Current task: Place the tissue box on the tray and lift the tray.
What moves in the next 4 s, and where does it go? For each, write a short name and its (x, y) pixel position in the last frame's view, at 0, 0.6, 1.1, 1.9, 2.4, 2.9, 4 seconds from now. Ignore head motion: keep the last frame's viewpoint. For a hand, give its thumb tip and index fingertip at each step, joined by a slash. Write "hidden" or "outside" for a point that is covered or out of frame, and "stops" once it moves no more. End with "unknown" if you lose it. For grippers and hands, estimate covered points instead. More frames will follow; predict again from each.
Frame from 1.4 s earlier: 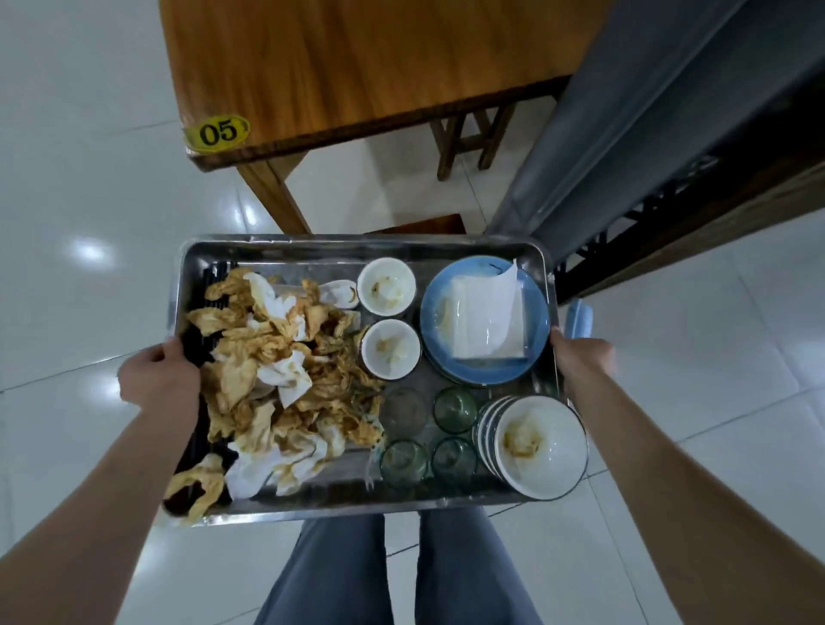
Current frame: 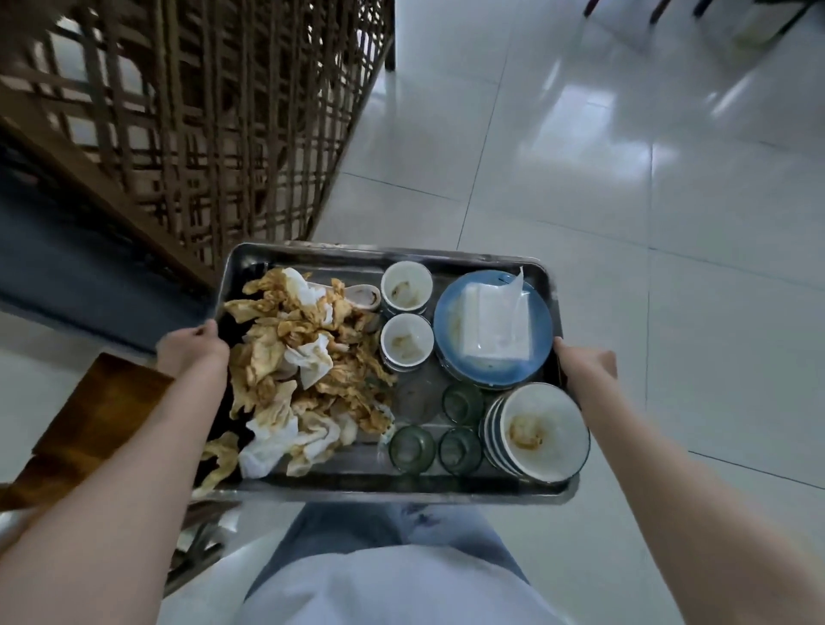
metal tray loaded with dishes and used tissues: (389, 371) (483, 186) (527, 46) outside outside outside outside
left hand: (207, 320)/(206, 335) (355, 132)/(350, 144) (419, 0)/(408, 15) outside outside outside outside
right hand: (551, 337)/(574, 360) (617, 172)/(629, 196) (634, 32)/(644, 56) outside outside outside outside

